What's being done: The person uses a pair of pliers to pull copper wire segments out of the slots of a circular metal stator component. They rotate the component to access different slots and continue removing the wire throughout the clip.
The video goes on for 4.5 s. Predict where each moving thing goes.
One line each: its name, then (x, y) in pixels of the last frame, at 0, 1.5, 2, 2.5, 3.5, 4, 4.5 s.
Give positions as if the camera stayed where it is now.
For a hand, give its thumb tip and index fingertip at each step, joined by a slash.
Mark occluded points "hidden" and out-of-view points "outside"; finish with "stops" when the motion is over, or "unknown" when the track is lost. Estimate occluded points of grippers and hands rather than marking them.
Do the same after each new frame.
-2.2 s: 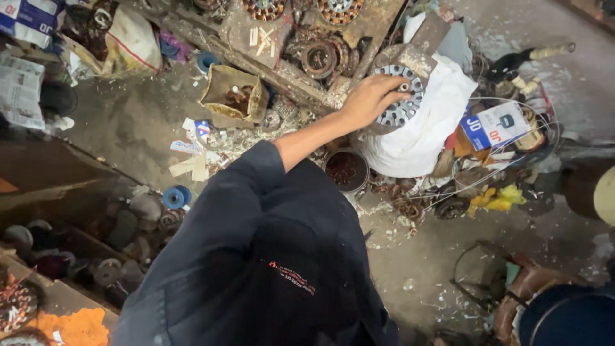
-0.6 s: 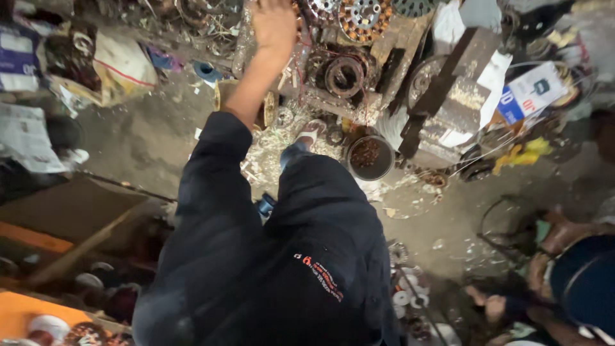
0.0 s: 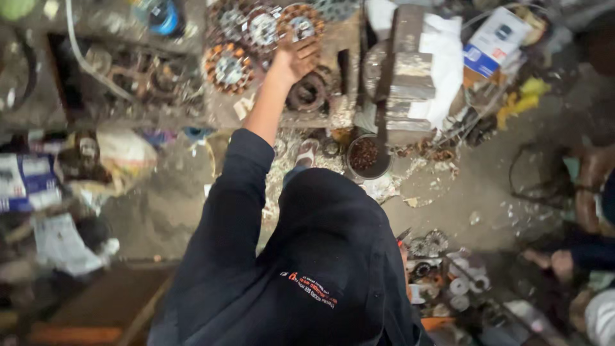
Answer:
copper-wound stator with shaft: (300, 27) (418, 65) (390, 81) (413, 86) (416, 102) (424, 94) (422, 98)
red-handled pliers: hidden (397, 239) (406, 236) (399, 227) (405, 164) (409, 143) (395, 151)
left hand: (290, 20)/(319, 32) (397, 89)/(389, 88) (357, 70)/(374, 65) (394, 70)/(392, 66) (434, 79)/(430, 68) (443, 81)/(434, 68) (443, 77)/(435, 67)

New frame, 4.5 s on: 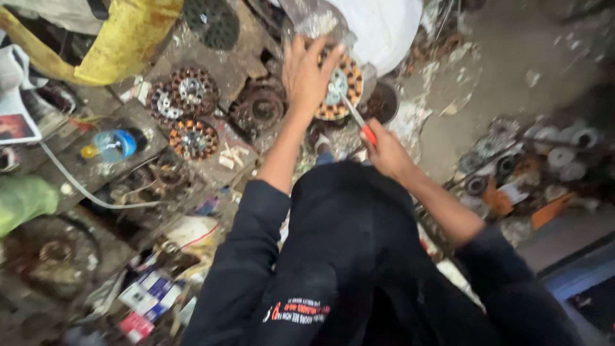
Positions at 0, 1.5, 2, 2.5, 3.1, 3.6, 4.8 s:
copper-wound stator with shaft: (332, 86) (325, 77) (315, 78) (320, 84) (346, 84) (355, 82) (330, 80)
red-handled pliers: (364, 130) (359, 114) (407, 165) (431, 205) (368, 134) (366, 133) (434, 211)
left hand: (340, 49)/(330, 44) (334, 41)/(315, 38) (311, 45)/(293, 42) (316, 56)/(304, 59) (353, 48)/(336, 36) (360, 44)/(344, 38) (310, 56)/(304, 58)
right hand: (361, 140)/(364, 134) (366, 118)/(363, 110) (402, 177)/(406, 166) (423, 194)/(422, 197) (371, 149)/(379, 148) (361, 138)/(365, 139) (421, 204)/(419, 204)

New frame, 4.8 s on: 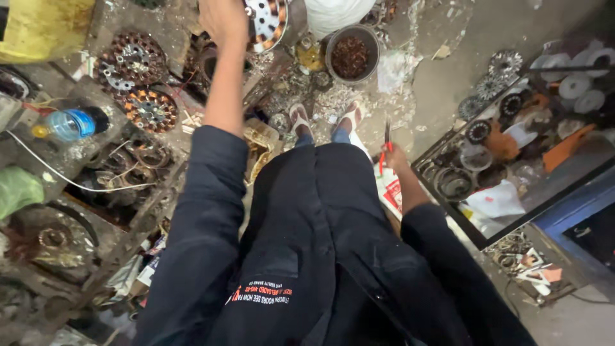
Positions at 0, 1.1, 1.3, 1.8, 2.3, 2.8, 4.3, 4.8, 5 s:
copper-wound stator with shaft: (258, 17) (271, 23) (274, 19) (273, 19) (276, 27) (281, 17) stops
red-handled pliers: (387, 145) (311, 64) (313, 64) (310, 67) (354, 104) (392, 135) (326, 48) (330, 50) (334, 56)
right hand: (372, 140)/(372, 142) (314, 67)/(325, 66) (307, 71)/(319, 70) (313, 74)/(314, 64) (372, 139)/(369, 129) (382, 129)/(384, 128) (332, 58)/(334, 48) (328, 59)/(337, 52) (331, 62)/(341, 55)

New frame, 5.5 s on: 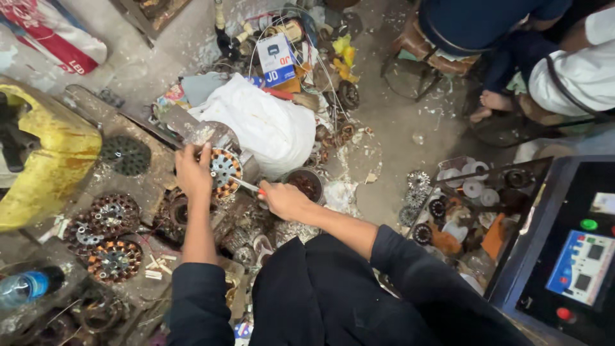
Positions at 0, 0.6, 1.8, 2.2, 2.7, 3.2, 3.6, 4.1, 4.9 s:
copper-wound stator with shaft: (219, 173) (224, 186) (234, 183) (233, 181) (232, 177) (222, 166) (223, 179) (238, 178) (241, 177)
red-handled pliers: (257, 190) (264, 205) (278, 201) (273, 201) (275, 214) (250, 197) (257, 198) (272, 194) (279, 189)
left hand: (208, 147)/(199, 151) (212, 157)/(202, 159) (225, 156)/(216, 157) (224, 155)/(215, 155) (222, 151)/(214, 154) (206, 141)/(197, 145) (214, 155)/(201, 152) (230, 153)/(209, 150) (229, 152)/(216, 151)
right hand: (260, 199)/(266, 193) (263, 210)/(266, 205) (281, 204)/(276, 192) (275, 204)/(272, 194) (277, 220)/(268, 221) (248, 196)/(246, 203) (254, 199)/(254, 205) (273, 192)/(275, 198) (282, 201)/(286, 192)

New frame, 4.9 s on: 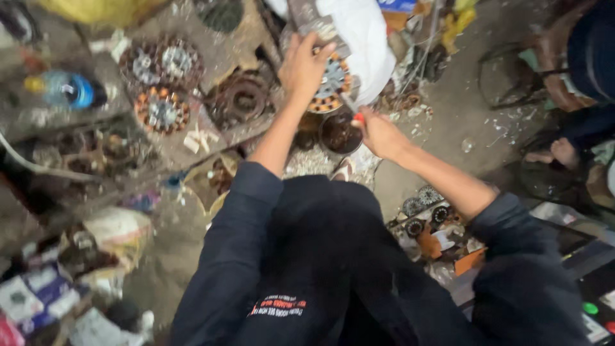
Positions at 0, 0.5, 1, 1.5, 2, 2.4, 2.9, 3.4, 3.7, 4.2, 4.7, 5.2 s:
copper-wound stator with shaft: (326, 83) (316, 84) (326, 81) (322, 79) (329, 77) (327, 77) (339, 71) (339, 81) (340, 83) (337, 117) (345, 180) (331, 187)
red-handled pliers: (356, 115) (350, 109) (357, 109) (349, 113) (358, 112) (357, 112) (360, 112) (360, 118) (357, 124) (369, 143) (396, 184) (367, 204)
left hand: (331, 49)/(317, 39) (325, 45)/(311, 44) (329, 45)/(316, 45) (330, 46)/(317, 43) (332, 39)/(319, 38) (335, 40)/(321, 40) (343, 37)/(332, 35) (347, 47)/(333, 42) (349, 50)/(335, 46) (320, 85)/(324, 97) (318, 218)/(325, 199) (301, 176)/(313, 182)
right hand: (352, 129)/(359, 123) (362, 126)/(358, 112) (358, 121)/(364, 114) (348, 127)/(351, 122) (361, 122)/(363, 112) (366, 126)/(365, 111) (367, 119)/(365, 104) (367, 126)/(365, 112) (363, 130)/(363, 113) (375, 143)/(376, 126) (410, 155)/(400, 157) (364, 203)/(361, 192)

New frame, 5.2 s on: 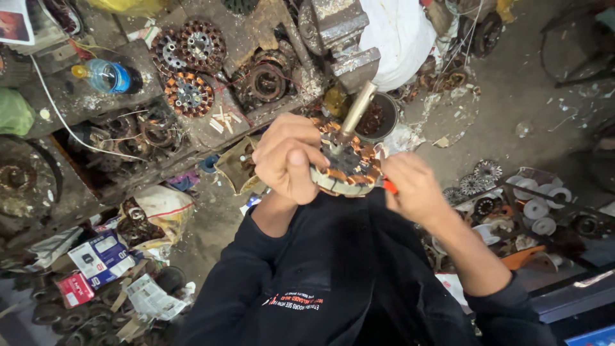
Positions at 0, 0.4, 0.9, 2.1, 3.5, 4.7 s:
copper-wound stator with shaft: (339, 159) (335, 119) (328, 92) (348, 59) (357, 71) (359, 71)
red-handled pliers: (387, 184) (362, 189) (407, 171) (454, 174) (445, 161) (381, 103)
left hand: (306, 146)/(322, 155) (291, 75)/(317, 94) (285, 44)/(303, 69) outside/(336, 20) (386, 29)/(369, 20) (385, 30)/(366, 28)
right hand: (385, 182)/(381, 171) (358, 204)/(356, 199) (409, 187)/(407, 180) (456, 180)/(451, 161) (441, 153)/(444, 147) (380, 109)/(384, 97)

